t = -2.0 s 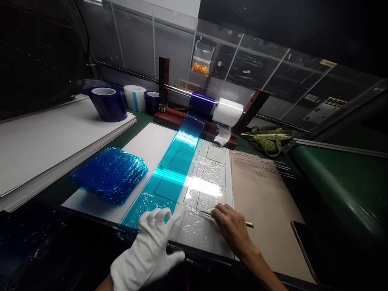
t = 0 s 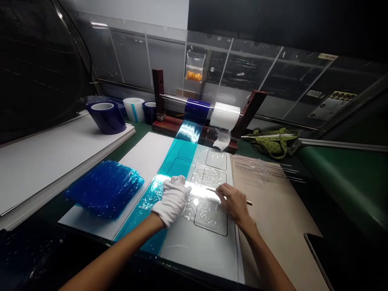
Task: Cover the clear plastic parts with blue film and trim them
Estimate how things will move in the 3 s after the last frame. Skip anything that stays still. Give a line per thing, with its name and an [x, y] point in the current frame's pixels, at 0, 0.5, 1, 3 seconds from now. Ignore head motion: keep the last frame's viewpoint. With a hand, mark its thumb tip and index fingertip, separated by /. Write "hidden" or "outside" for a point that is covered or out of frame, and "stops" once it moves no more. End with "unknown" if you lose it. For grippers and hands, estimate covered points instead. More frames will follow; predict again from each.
craft knife: [229, 196] [221, 189] [262, 238] [217, 219]
clear plastic part: hidden [204, 209] [208, 211] [178, 164]
right hand: [219, 191]/[218, 195] [213, 186]/[212, 190] [245, 224]/[244, 230] [211, 215]/[207, 215]

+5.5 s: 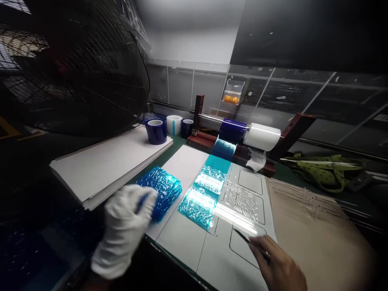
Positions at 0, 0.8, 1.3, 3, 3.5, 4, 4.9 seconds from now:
craft knife: hidden [217, 189] [255, 214] [268, 271] [303, 252] [287, 234] outside
clear plastic part: [199, 207] [201, 209] [199, 208] [152, 175] [155, 184] [155, 184] hidden
left hand: [160, 194]/[154, 188] [197, 194]/[194, 188] [204, 205]/[193, 187] [143, 166]/[143, 166] [230, 204]/[226, 177] unknown

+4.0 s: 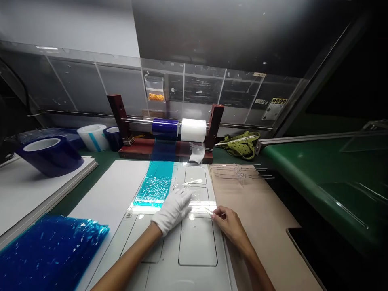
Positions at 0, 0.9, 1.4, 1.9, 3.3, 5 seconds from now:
craft knife: [222, 219] [262, 247] stops
clear plastic part: hidden outside [348, 169] hidden hidden outside
right hand: [215, 215]/[215, 220] outside outside unknown

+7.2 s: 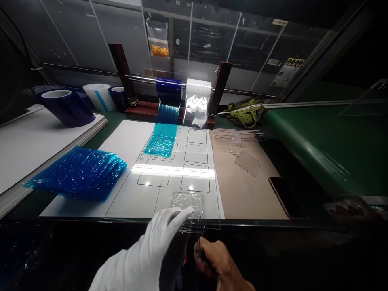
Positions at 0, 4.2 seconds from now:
craft knife: [203, 255] [244, 185]
clear plastic part: [247, 163] [209, 204]
left hand: [188, 253]/[191, 224] [209, 219]/[195, 172]
right hand: outside/[206, 272] [222, 186]/[213, 197]

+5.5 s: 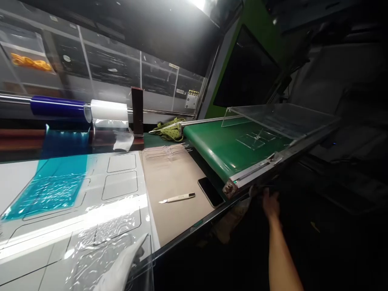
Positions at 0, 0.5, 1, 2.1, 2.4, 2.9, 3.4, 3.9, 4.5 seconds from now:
craft knife: [177, 198] [175, 200] [138, 268] outside outside [183, 204] [179, 199] stops
clear plastic part: hidden hidden outside outside outside outside [97, 261] [111, 184] [114, 181]
right hand: [263, 199]/[268, 196] [172, 203]/[172, 198] [132, 273]/outside outside outside [172, 198]/[169, 196] outside/[108, 232] [123, 198]/[114, 164] [125, 194]/[112, 164]

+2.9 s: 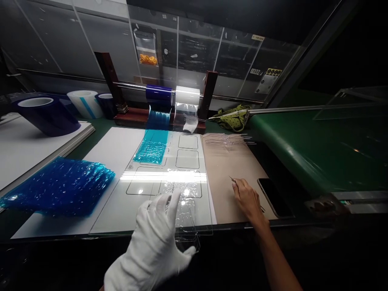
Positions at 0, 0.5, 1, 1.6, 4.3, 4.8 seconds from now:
craft knife: [247, 195] [243, 188] [243, 188] [243, 188] [240, 194] [207, 195]
clear plastic part: [185, 226] [183, 207] [187, 156] [186, 154] [183, 158] [183, 158]
left hand: [187, 239]/[179, 190] [183, 188]/[166, 171] [173, 185]/[131, 161] [161, 181]/[128, 161] unknown
right hand: [235, 185]/[230, 182] [175, 228]/[192, 191] [192, 169]/[192, 141] [191, 167]/[186, 140] [224, 195]/[226, 193] [198, 192]/[195, 193]

